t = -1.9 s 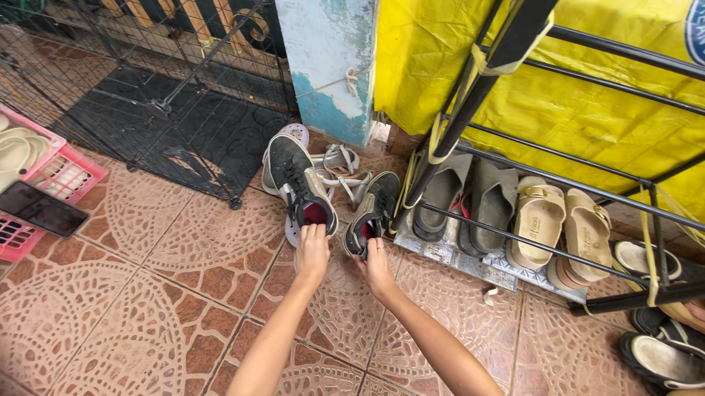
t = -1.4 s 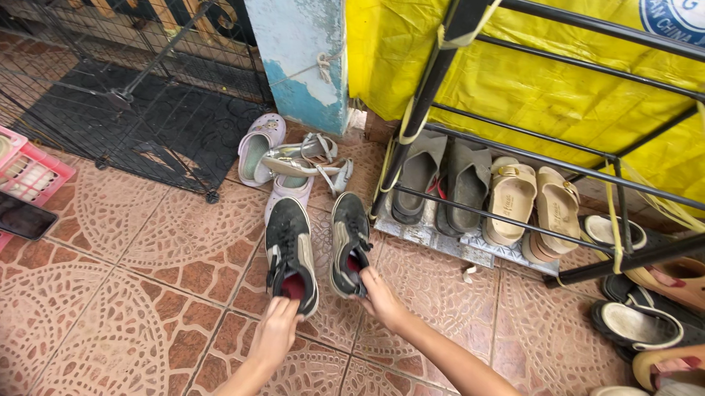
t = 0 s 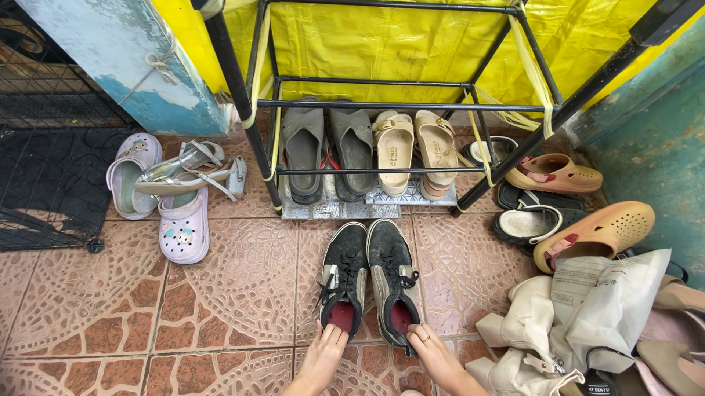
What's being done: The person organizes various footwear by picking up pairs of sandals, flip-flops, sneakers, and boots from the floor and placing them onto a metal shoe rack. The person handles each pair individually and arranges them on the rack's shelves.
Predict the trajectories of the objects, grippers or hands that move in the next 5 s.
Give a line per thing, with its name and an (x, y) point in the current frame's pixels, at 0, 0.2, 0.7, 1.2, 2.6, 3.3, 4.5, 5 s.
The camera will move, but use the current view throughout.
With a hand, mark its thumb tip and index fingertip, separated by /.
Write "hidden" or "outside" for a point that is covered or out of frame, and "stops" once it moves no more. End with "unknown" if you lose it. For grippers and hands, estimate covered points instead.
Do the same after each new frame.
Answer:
black and grey sneaker: (344, 280) (345, 280) (346, 278) (345, 278) (347, 279) (328, 297) (378, 194) (413, 128)
black and grey sneaker: (393, 282) (399, 283) (448, 262) (475, 179) (465, 120) stops
left hand: (333, 351)/(342, 338) (335, 351)/(343, 339) (333, 353)/(343, 336) (338, 349)/(345, 333) (343, 342)/(346, 329) (330, 368)/(333, 353) (366, 279)/(375, 262) (417, 189)/(424, 170)
right hand: (423, 352)/(408, 335) (429, 354)/(416, 337) (490, 353)/(473, 332) (511, 260)/(498, 238) (486, 168)/(486, 141) (433, 261)/(462, 225) (432, 271)/(459, 238) (446, 269)/(474, 239)

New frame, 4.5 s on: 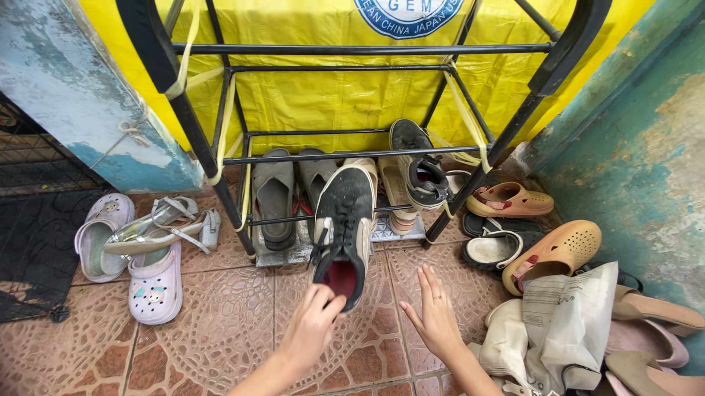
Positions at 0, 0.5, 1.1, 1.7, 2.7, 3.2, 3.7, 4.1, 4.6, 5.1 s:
black and grey sneaker: (344, 234) (372, 172) (374, 165) (379, 168) stops
silver heeled sandal: (156, 220) (156, 220) (156, 220) (156, 220) (156, 220) (156, 220) (155, 218) (161, 215) (158, 221) (128, 235)
silver heeled sandal: (161, 240) (161, 240) (161, 240) (161, 240) (161, 240) (161, 240) (162, 236) (168, 235) (172, 239) (145, 259)
left hand: (336, 318)/(342, 299) (380, 226)/(384, 208) (389, 212)/(391, 191) (333, 264)/(328, 234) (163, 231)/(159, 217) (185, 238)/(151, 230) (161, 250)/(138, 249) (147, 251)/(141, 234) (156, 256)/(141, 242) (115, 271)/(100, 265)
right hand: (402, 304)/(423, 269) (416, 300)/(438, 269) (419, 301)/(440, 270) (379, 301)/(392, 265) (306, 292)/(310, 257) (313, 290)/(315, 255) (324, 291)/(326, 256) (324, 290)/(327, 257) (327, 292)/(330, 259) (334, 304)/(336, 268)

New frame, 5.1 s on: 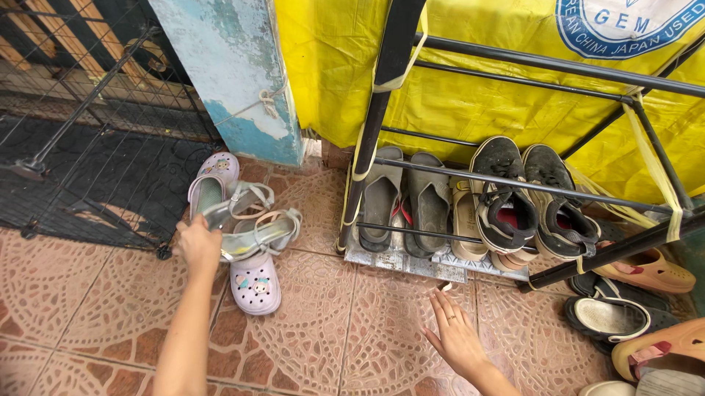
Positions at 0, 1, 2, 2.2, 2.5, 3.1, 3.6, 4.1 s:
silver heeled sandal: (237, 204) (444, 369) (462, 357) (464, 360) (465, 358) (465, 357) (463, 351) (450, 342)
silver heeled sandal: (258, 238) outside (417, 370) (423, 366) (425, 358) (419, 356) (401, 354) (390, 346)
left hand: (218, 234)/(207, 225) (399, 336)/(408, 328) (418, 339)/(436, 328) (429, 366)/(417, 327) outside/(397, 357) outside/(394, 369) outside/(375, 369) (379, 392)/(363, 360)
right hand: (423, 330)/(433, 293) outside/(449, 390) outside/(477, 389) outside/(477, 391) outside/(482, 387) outside/(478, 386) outside/(479, 391) outside/(468, 380)

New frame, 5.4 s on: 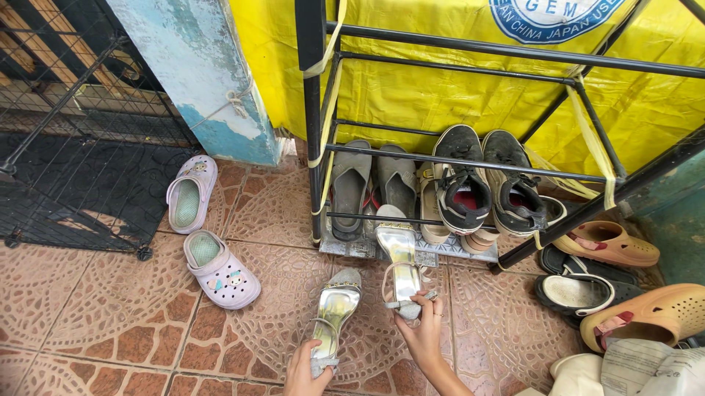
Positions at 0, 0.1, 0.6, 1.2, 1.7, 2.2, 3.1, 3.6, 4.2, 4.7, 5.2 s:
silver heeled sandal: (400, 260) (402, 253) (401, 221) (403, 205) (402, 192) (401, 194) (399, 189) stops
silver heeled sandal: (333, 319) (332, 317) (328, 317) (328, 311) (331, 294) (331, 296) (346, 286) (353, 273) (360, 242) (358, 246) (357, 240)
left hand: (327, 368)/(316, 338) (326, 367)/(315, 337) (324, 365)/(312, 338) (321, 361)/(311, 337) (324, 346)/(314, 325) (326, 344)/(315, 324) (343, 342)/(332, 325) (350, 325)/(340, 311) (361, 290)/(352, 281) (358, 291)/(348, 279) (358, 284)/(348, 271)
right hand: (396, 315)/(414, 297) (397, 309)/(416, 293) (392, 273)/(411, 258) (390, 258)/(408, 244) (390, 241)/(410, 226) (387, 240)/(420, 222) (398, 307)/(425, 276) (406, 314)/(432, 283) (411, 311)/(436, 282) (405, 290)/(427, 263) (377, 222)/(373, 211)

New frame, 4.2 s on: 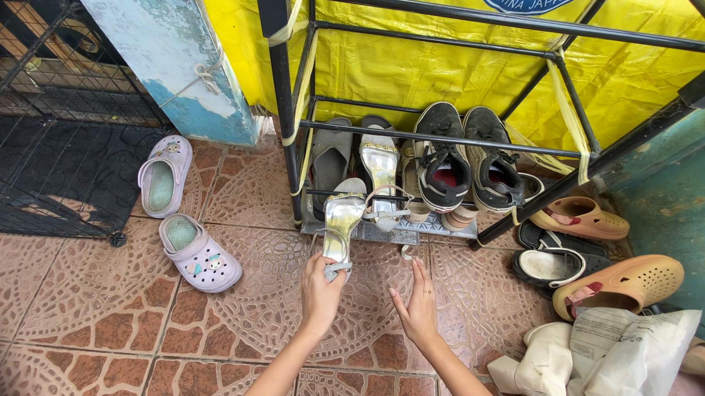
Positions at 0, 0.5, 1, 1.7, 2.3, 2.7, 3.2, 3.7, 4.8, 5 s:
silver heeled sandal: (340, 224) (339, 228) (337, 222) (334, 197) (333, 181) (332, 168) (335, 163) (337, 170) stops
cream ankle boot: (542, 359) (542, 359) (542, 359) (542, 359) (542, 359) (542, 359) (542, 359) (542, 359) (562, 363) (563, 362)
left hand: (342, 272)/(333, 264) (339, 273)/(330, 262) (339, 266)/(329, 254) (338, 245)/(327, 237) (335, 226)/(323, 222) (337, 210)/(325, 204) (347, 210)/(322, 194) (380, 224)/(352, 199) outside/(555, 358) outside/(556, 355)
right hand: (392, 291)/(417, 262) (386, 271)/(408, 243) (358, 204)/(353, 193) (360, 197)/(352, 188) (362, 200)/(352, 185) (362, 200)/(351, 185) (355, 201)/(352, 190) (386, 228)/(388, 201) outside outside

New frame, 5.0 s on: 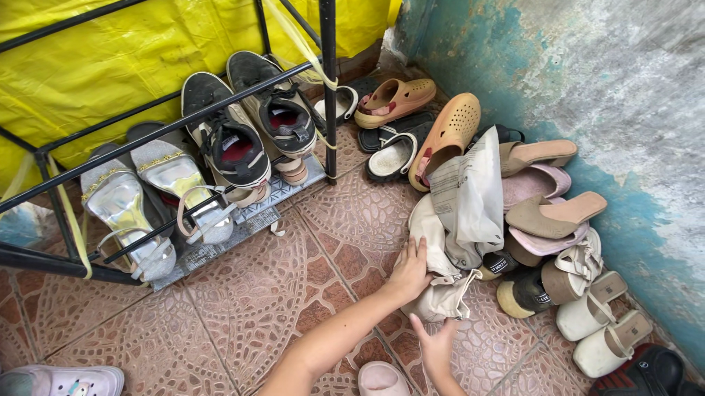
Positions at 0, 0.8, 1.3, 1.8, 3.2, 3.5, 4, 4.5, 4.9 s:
cream ankle boot: (430, 236) (412, 238) (354, 258) (206, 316) (169, 366) (167, 369) (164, 374) (162, 372) (138, 383)
cream ankle boot: (443, 299) (439, 289) (404, 309) (316, 291) (155, 217) (115, 186) (123, 172) (123, 168) (134, 170)
left hand: (431, 279)/(420, 235) (403, 262)/(405, 238) (336, 272)/(335, 262) (195, 355)/(191, 339) outside/(165, 389) outside/(160, 395) outside outside outside
right hand: (414, 315)/(444, 303) (423, 305)/(443, 296) (399, 341)/(422, 313) (335, 343)/(342, 311) (197, 254)/(203, 220) (157, 220)/(158, 188) (143, 192)/(149, 162) (140, 195)/(152, 147) (201, 268)/(202, 219)

